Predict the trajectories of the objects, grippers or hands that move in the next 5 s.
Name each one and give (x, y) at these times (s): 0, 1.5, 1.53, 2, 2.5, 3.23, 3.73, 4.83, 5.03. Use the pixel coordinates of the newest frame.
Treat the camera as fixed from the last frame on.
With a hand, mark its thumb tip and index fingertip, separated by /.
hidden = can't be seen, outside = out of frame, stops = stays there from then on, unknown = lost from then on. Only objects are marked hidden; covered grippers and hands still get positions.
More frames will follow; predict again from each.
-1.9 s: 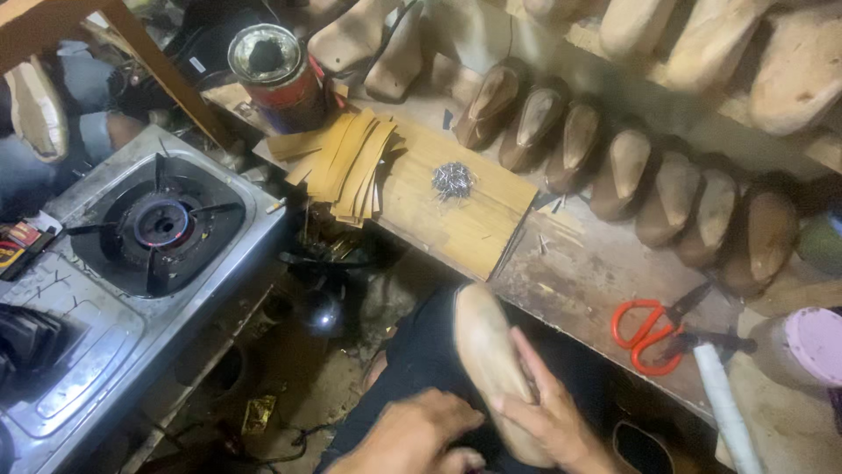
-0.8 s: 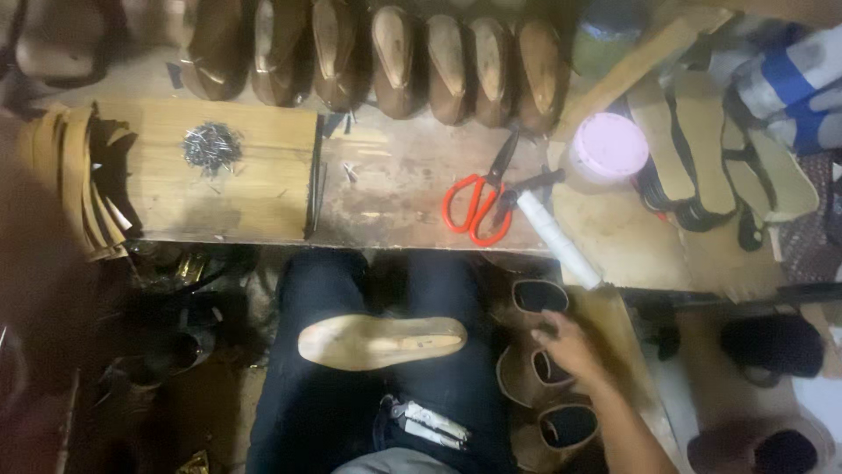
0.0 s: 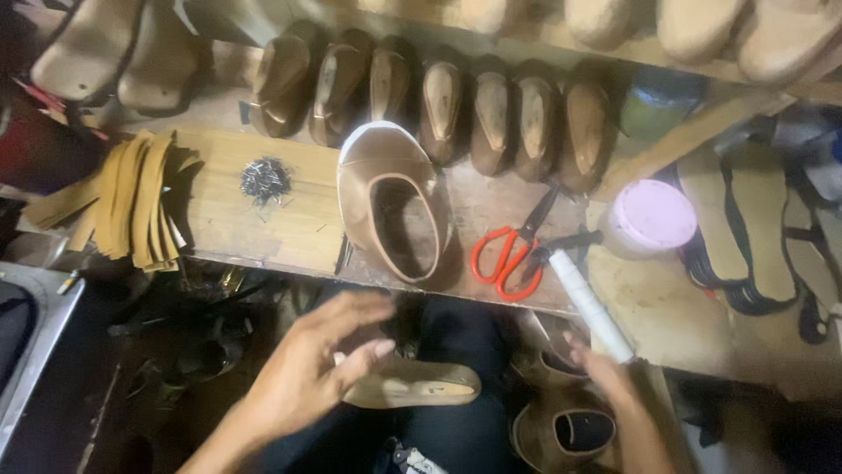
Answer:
wooden shoe last: (410, 384) (410, 384) (410, 384) (398, 380) (381, 374) (380, 391) (388, 374) stops
brown leather shoe upper with white toe edge: (392, 204) (392, 204) (392, 204) (392, 204) (392, 204) (392, 204) (392, 204) (356, 273) (368, 290)
brown leather shoe upper with white toe edge: (550, 345) (473, 304) (464, 306) (310, 324) outside hidden hidden hidden hidden
left hand: (383, 353)/(390, 313) outside outside outside/(249, 456) outside unknown
right hand: (556, 329)/(566, 312) (499, 355)/(493, 336) (495, 355)/(489, 336) (446, 346)/(434, 325) (421, 346)/(418, 330) (418, 404)/(399, 385) (399, 455)/(389, 435) (436, 373)/(444, 338) (431, 390)/(441, 354)

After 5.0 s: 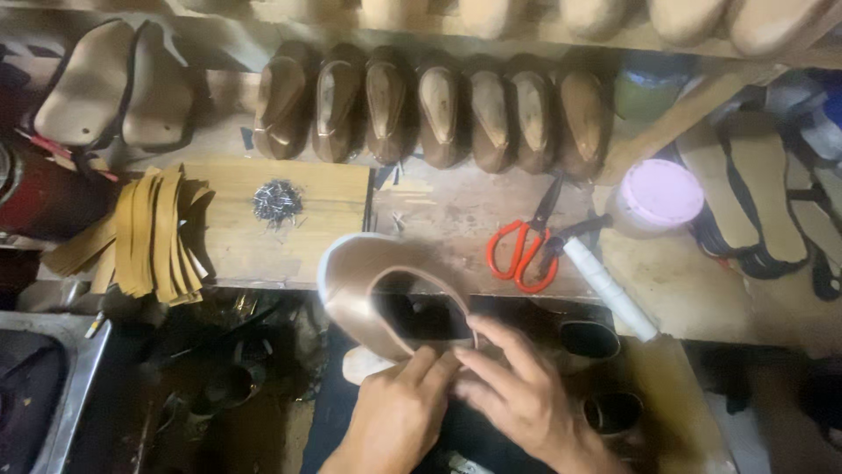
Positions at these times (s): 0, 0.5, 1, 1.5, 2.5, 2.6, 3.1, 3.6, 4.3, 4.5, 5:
wooden shoe last: (371, 365) (371, 365) (371, 365) (428, 357) (425, 372) (427, 377) (434, 386) (429, 396) (436, 375) (454, 366) (459, 355)
brown leather shoe upper with white toe edge: (392, 298) (416, 357) (420, 375) (418, 363) (417, 377) (421, 382) (427, 390) (424, 396) (431, 381) (444, 377) (446, 372)
left hand: (439, 394)/(450, 351) (338, 358)/(349, 338) (344, 371)/(350, 370) (349, 359)/(348, 365) (332, 370)/(333, 378) (332, 375)/(332, 385) (344, 380)/(344, 386) (342, 382)/(342, 389) (348, 382)/(346, 390) (355, 384)/(356, 390) (381, 411)/(384, 411)
right hand: (467, 388)/(473, 352) (522, 392)/(513, 376) (512, 384)/(505, 345) (500, 374)/(500, 341) (499, 389)/(499, 350) (502, 400)/(497, 355) (518, 404)/(507, 370) (524, 432)/(514, 393) (530, 380)/(533, 357) (487, 417)/(488, 404) (430, 419)/(432, 403)

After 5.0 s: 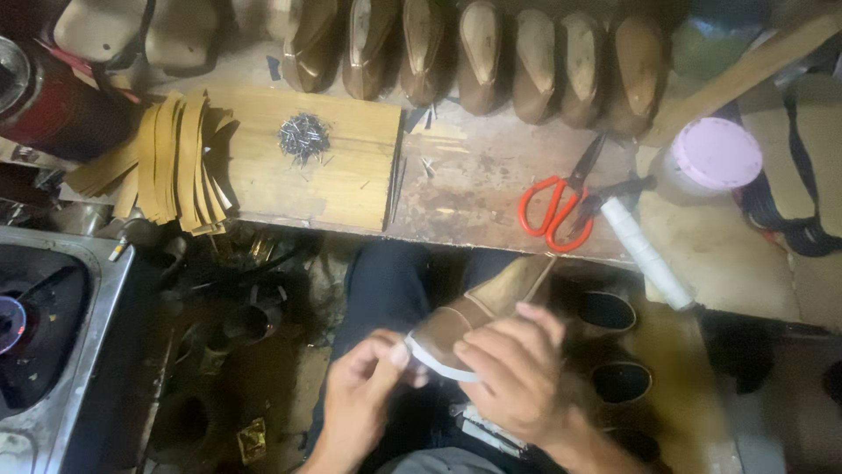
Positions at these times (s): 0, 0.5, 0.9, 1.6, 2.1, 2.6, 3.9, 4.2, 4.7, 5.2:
wooden shoe last: (500, 295) (429, 375) (426, 358) (443, 385) (430, 375) (426, 369) (461, 365) (466, 391) (441, 385) (441, 397)
brown leather shoe upper with white toe edge: (471, 320) (430, 375) (429, 358) (472, 377) (520, 421) (515, 412) (477, 357) (472, 383) (444, 380) (445, 388)
metal pliers with white handles: (487, 429) (487, 429) (470, 424) (540, 413) (581, 455) (559, 421) (489, 370) (504, 387) (446, 402) (443, 439)
left hand: (406, 351)/(408, 352) (434, 365)/(436, 334) (422, 315)/(424, 304) (485, 385)/(480, 351) (519, 439)/(522, 389) (512, 425)/(519, 380) (478, 356)/(492, 326) (471, 369)/(498, 334) (458, 332)/(461, 323) (441, 351)/(450, 326)
right hand: (456, 362)/(460, 346) (441, 372)/(447, 341) (480, 446)/(487, 418) (566, 457)/(541, 417) outside/(613, 473) (565, 450)/(557, 423) (504, 390)/(515, 379) (515, 411)/(524, 416) (475, 390)/(482, 378) (493, 398)/(480, 396)

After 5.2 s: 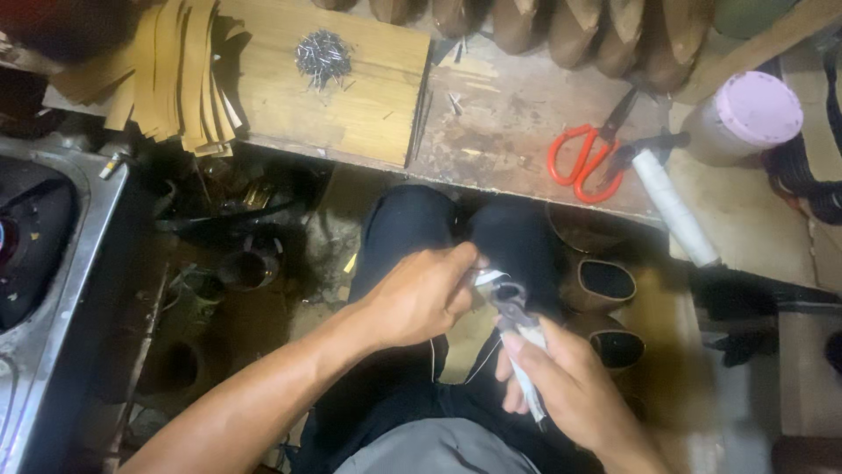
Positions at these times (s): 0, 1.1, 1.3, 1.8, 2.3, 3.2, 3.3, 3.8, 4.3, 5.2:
wooden shoe last: (466, 336) (448, 301) (455, 285) (462, 271) (452, 285) (463, 381) (464, 389) (475, 402) (498, 403) (465, 267)
brown leather shoe upper with white toe edge: (467, 329) (448, 301) (455, 288) (451, 269) (443, 283) (464, 349) (464, 353) (477, 366) (494, 367) (465, 267)
metal pliers with white handles: (520, 340) (509, 390) (530, 399) (530, 399) (530, 399) (530, 399) (530, 399) (530, 399) (533, 396) (537, 393)
left hand: (466, 292)/(476, 267) (436, 265)/(445, 221) (420, 243)/(421, 193) (412, 251)/(416, 227) (406, 268)/(412, 248) (426, 339)/(425, 333) (420, 341)/(418, 341) (428, 341)/(460, 335) (467, 345)/(514, 320) (506, 306)/(499, 263)
right hand: (516, 342)/(499, 343) (531, 396)/(533, 386) (522, 364)/(517, 344) (501, 343)/(528, 297) (502, 348)/(527, 319) (513, 358)/(520, 349) (518, 359)/(520, 352) (532, 368)/(518, 356) (547, 342)/(521, 331) (542, 407)/(532, 366)

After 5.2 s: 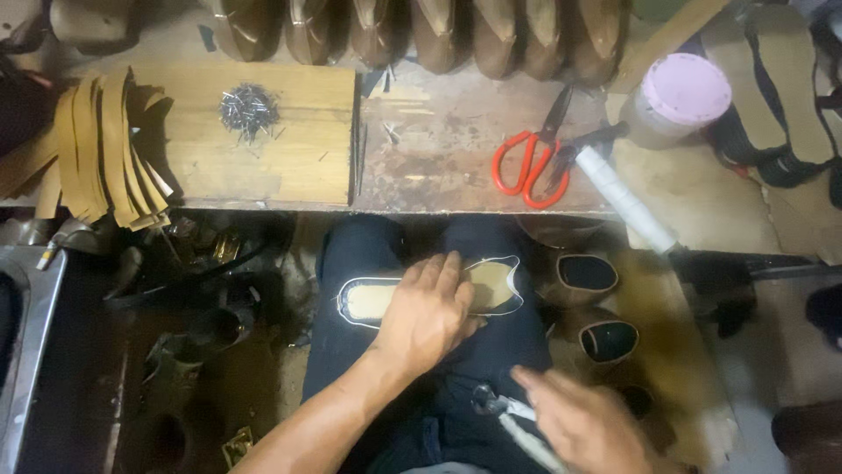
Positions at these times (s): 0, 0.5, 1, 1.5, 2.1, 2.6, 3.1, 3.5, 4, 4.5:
metal pliers with white handles: (516, 416) (526, 424) (573, 324) (519, 340) (513, 287) (511, 293) (531, 299) (546, 307) (502, 309) (531, 325)
left hand: (476, 327)/(461, 285) (477, 329)/(462, 294) (474, 326)/(461, 297) (470, 322)/(458, 295) (471, 322)/(458, 301) (475, 308)/(468, 284) (477, 319)/(470, 293) (476, 318)/(465, 291) (473, 323)/(465, 304) (478, 327)/(467, 305)
right hand: (532, 424)/(516, 381) (533, 447)/(524, 402) (588, 359)/(573, 300) (527, 357)/(521, 363) (522, 303)/(527, 308) (517, 312)/(520, 311) (540, 325)/(531, 322) (533, 314)/(525, 316) (510, 323)/(509, 320) (518, 334)/(514, 346)

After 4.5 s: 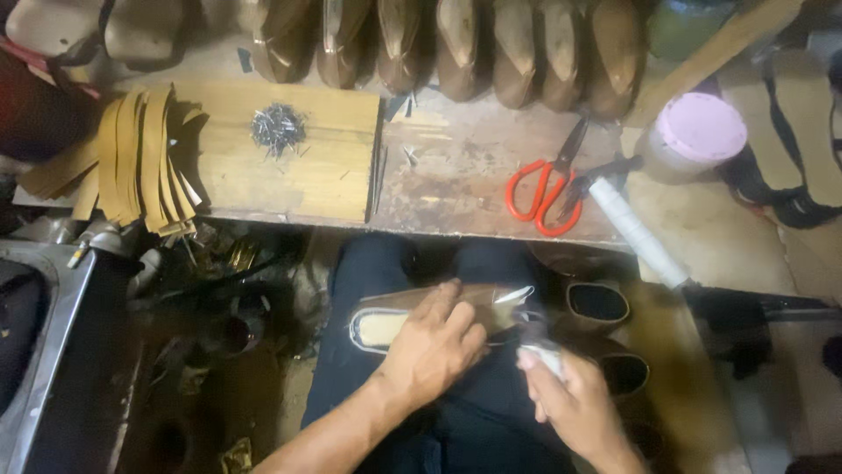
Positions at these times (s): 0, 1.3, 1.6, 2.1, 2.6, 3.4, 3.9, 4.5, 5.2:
wooden shoe last: (437, 320) (443, 308) (444, 309) (435, 293) (434, 288) (434, 277) (435, 281) (438, 294) (446, 337)
brown leather shoe upper with white toe edge: (439, 317) (454, 321) (454, 320) (447, 306) (446, 302) (449, 291) (444, 292) (443, 290) (445, 332)
metal pliers with white handles: (539, 350) (444, 402) (439, 398) (432, 373) (453, 371) (451, 350) (462, 370) (444, 344) (575, 323)
left hand: (486, 348)/(476, 326) (395, 386)/(400, 350) (395, 378)/(398, 345) (390, 362)/(400, 321) (405, 348)/(407, 308) (412, 326)/(414, 294) (410, 332)/(408, 290) (390, 347)/(395, 285) (379, 374)/(398, 322)
right hand: (526, 358)/(521, 370) (449, 421)/(442, 385) (441, 410)/(446, 371) (440, 392)/(444, 367) (457, 386)/(443, 365) (463, 369)/(468, 361) (459, 383)/(459, 355) (445, 363)/(456, 355) (567, 307)/(549, 312)

